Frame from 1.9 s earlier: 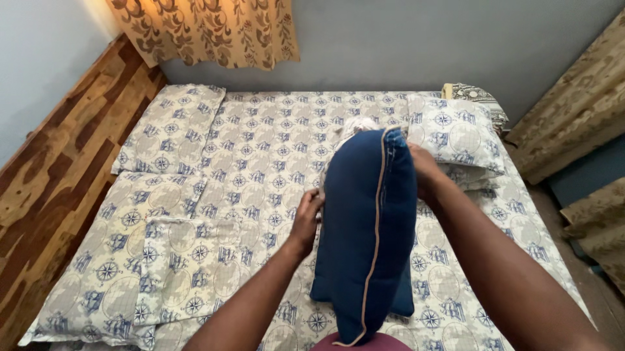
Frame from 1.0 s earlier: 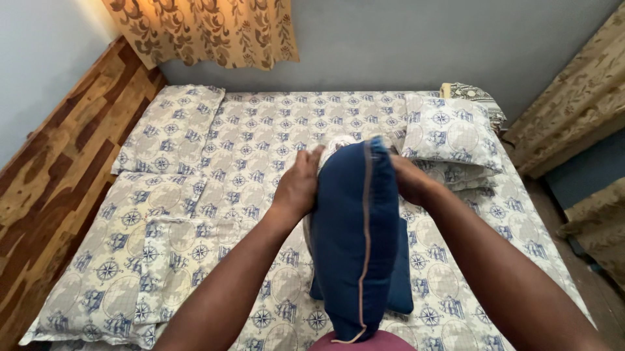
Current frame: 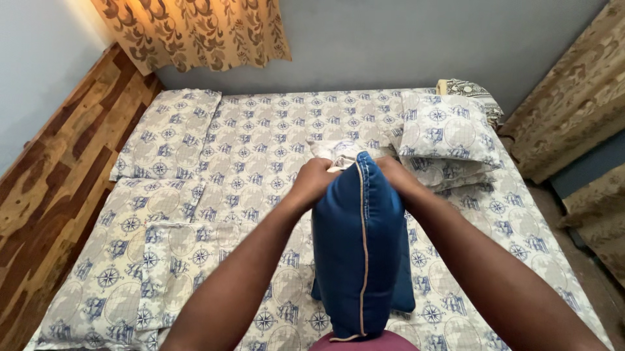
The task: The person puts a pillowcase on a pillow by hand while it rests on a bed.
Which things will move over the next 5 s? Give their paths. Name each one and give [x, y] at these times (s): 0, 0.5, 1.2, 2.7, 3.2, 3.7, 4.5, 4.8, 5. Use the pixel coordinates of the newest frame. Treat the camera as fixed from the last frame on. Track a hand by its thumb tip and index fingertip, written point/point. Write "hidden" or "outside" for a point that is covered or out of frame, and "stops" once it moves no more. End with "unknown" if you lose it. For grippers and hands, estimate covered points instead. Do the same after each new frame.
blue pillow with cream piping: [358, 239] [360, 241] [358, 239] [356, 218] [361, 201] [355, 208] [347, 195] [333, 205] [335, 204]
compass-print pillowcase: [340, 153] [340, 164] [329, 175] [317, 204] [321, 231] [353, 291] [352, 285] [360, 287] [346, 288]
left hand: [346, 174]/[338, 180] [333, 197]/[336, 186] [325, 198]/[330, 204] [333, 240]/[319, 211] [346, 239]/[320, 199] [338, 215]/[339, 236] [345, 251]/[334, 216] [349, 239]/[351, 225] [336, 224]/[339, 220]
right hand: [358, 174]/[357, 181] [376, 180]/[369, 183] [381, 185]/[376, 199] [382, 227]/[370, 207] [388, 227]/[370, 209] [376, 218]/[371, 210] [371, 226]/[362, 217] [360, 231]/[359, 225] [360, 234]/[361, 223]

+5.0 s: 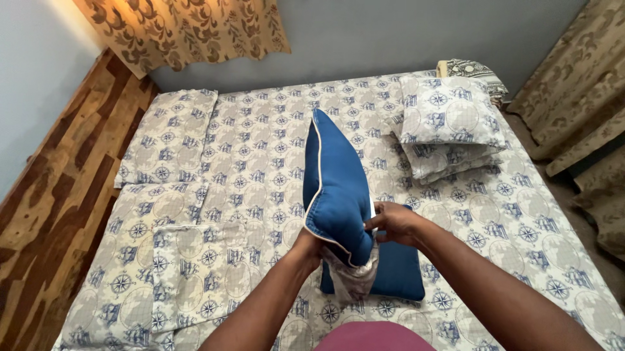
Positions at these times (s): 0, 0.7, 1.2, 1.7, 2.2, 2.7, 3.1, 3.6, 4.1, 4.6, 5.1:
blue pillow with cream piping: [338, 195] [335, 199] [334, 199] [329, 204] [328, 205] [328, 208] [326, 209] [328, 206] [321, 206] [323, 218] [315, 224]
compass-print pillowcase: [353, 278] [361, 276] [364, 272] [359, 277] [363, 278] [365, 280] [365, 279] [371, 276] [386, 254] [394, 249] [381, 255]
left hand: [339, 215]/[343, 211] [331, 216]/[337, 215] [330, 223]/[335, 222] [329, 236]/[333, 230] [336, 242]/[335, 233] [341, 244]/[337, 234] [342, 248]/[338, 237] [345, 249]/[338, 230] [349, 238]/[352, 235] [270, 215]/[317, 237] [317, 237]/[315, 236]
right hand: [364, 224]/[366, 212] [361, 225]/[363, 218] [361, 226]/[360, 216] [360, 220]/[366, 222] [361, 221]/[366, 222] [362, 219]/[367, 226] [363, 220]/[368, 227] [362, 223]/[366, 218] [353, 228]/[362, 218] [373, 225]/[364, 213] [366, 230]/[381, 228]

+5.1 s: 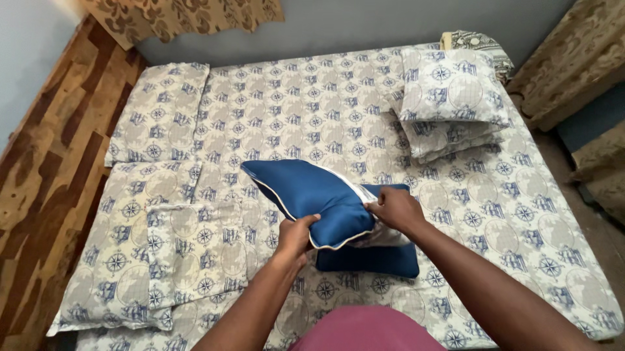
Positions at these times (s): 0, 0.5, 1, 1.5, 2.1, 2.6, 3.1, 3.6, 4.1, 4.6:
blue pillow with cream piping: [314, 203] [308, 199] [303, 193] [314, 199] [319, 217] [329, 211] [350, 205] [380, 210] [378, 204] [376, 203]
compass-print pillowcase: [382, 233] [366, 218] [358, 211] [371, 218] [375, 204] [358, 233] [355, 232] [365, 237] [373, 232] [361, 232]
left hand: [317, 216]/[315, 215] [312, 211]/[310, 209] [303, 206]/[296, 201] [323, 212]/[316, 217] [355, 225]/[359, 234] [299, 213]/[292, 203] [303, 215]/[296, 198] [341, 211]/[331, 202] [338, 212]/[324, 205] [328, 215]/[326, 211]
right hand: [367, 208]/[382, 206] [367, 212]/[371, 218] [363, 211]/[365, 214] [373, 206]/[374, 210] [363, 227]/[368, 211] [373, 217]/[373, 212] [415, 208]/[414, 201] [451, 224]/[462, 230] [439, 200]/[443, 191] [400, 215]/[403, 195]

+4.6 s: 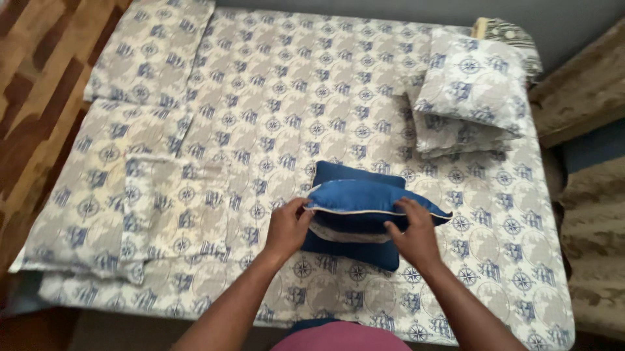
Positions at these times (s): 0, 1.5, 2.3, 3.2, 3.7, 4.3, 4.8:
blue pillow with cream piping: [366, 206] [357, 211] [363, 227] [368, 230] [370, 239] [370, 242] [378, 246]
compass-print pillowcase: [344, 234] [308, 208] [322, 224] [320, 224] [321, 227] [313, 209] [301, 220]
left hand: [313, 210]/[311, 204] [304, 199]/[298, 177] [300, 227]/[297, 199] [270, 214]/[272, 211] [270, 201]/[277, 199] [354, 226]/[356, 223] [374, 213]/[373, 213]
right hand: [388, 223]/[396, 202] [403, 201]/[406, 194] [358, 228]/[358, 215] [376, 237]/[376, 209] [380, 250]/[377, 234] [384, 239]/[379, 233] [386, 241]/[382, 237]

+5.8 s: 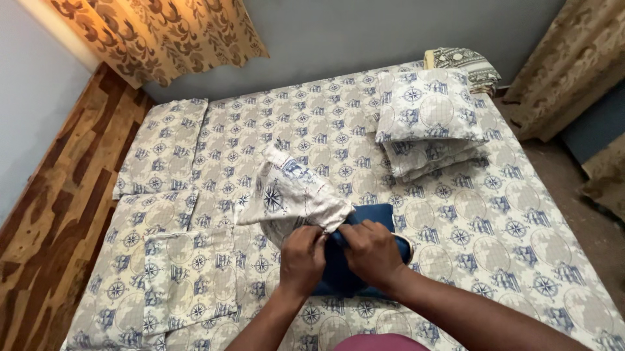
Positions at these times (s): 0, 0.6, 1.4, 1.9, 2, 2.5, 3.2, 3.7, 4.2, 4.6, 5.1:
blue pillow with cream piping: [340, 253] [334, 246] [331, 226] [321, 217] [323, 218] [328, 212] [335, 215] [330, 217] [330, 212] [341, 219] [346, 234]
compass-print pillowcase: [293, 198] [314, 180] [333, 181] [320, 262] [325, 263] [323, 252] [330, 256] [326, 256] [334, 259] [341, 261] [348, 275]
left hand: [324, 237]/[321, 234] [277, 233]/[247, 230] [253, 228]/[262, 224] [254, 214]/[260, 210] [256, 221]/[258, 214] [254, 213]/[264, 208] [275, 229]/[269, 214] [272, 239]/[264, 216] [232, 213]/[277, 223] [250, 220]/[279, 226] [265, 235]/[283, 241]
right hand: [348, 243]/[342, 227] [365, 209]/[381, 178] [397, 203]/[391, 199] [385, 207]/[377, 205] [387, 201]/[377, 203] [395, 197]/[387, 197] [398, 208]/[390, 208] [393, 204]/[385, 209] [397, 199]/[386, 203] [407, 194]/[394, 202] [412, 197]/[402, 210]

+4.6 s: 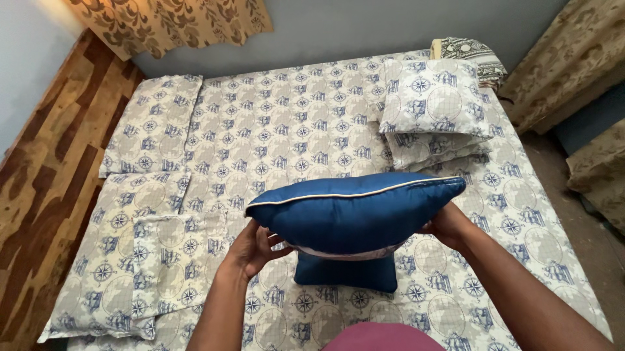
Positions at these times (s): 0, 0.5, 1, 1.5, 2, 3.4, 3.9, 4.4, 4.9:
blue pillow with cream piping: [350, 213] [353, 227] [361, 245] [362, 236] [354, 223] [351, 218] [351, 216] [347, 214] [351, 221]
compass-print pillowcase: [347, 255] [353, 269] [349, 193] [352, 199] [346, 265] [351, 253] [351, 250] [347, 244] [351, 251]
left hand: [255, 209]/[283, 216] [269, 224]/[287, 230] [299, 237]/[298, 232] [280, 229]/[285, 232] [260, 227]/[275, 218] [266, 219]/[265, 217] [261, 216]/[258, 214] [250, 214]/[249, 206] [256, 217]/[259, 208]
right hand: [419, 191]/[405, 198] [424, 195]/[411, 206] [416, 222]/[407, 214] [422, 207]/[422, 208] [441, 200]/[422, 199] [417, 199]/[413, 198] [432, 198]/[428, 195] [433, 187]/[435, 178] [436, 194]/[428, 197]

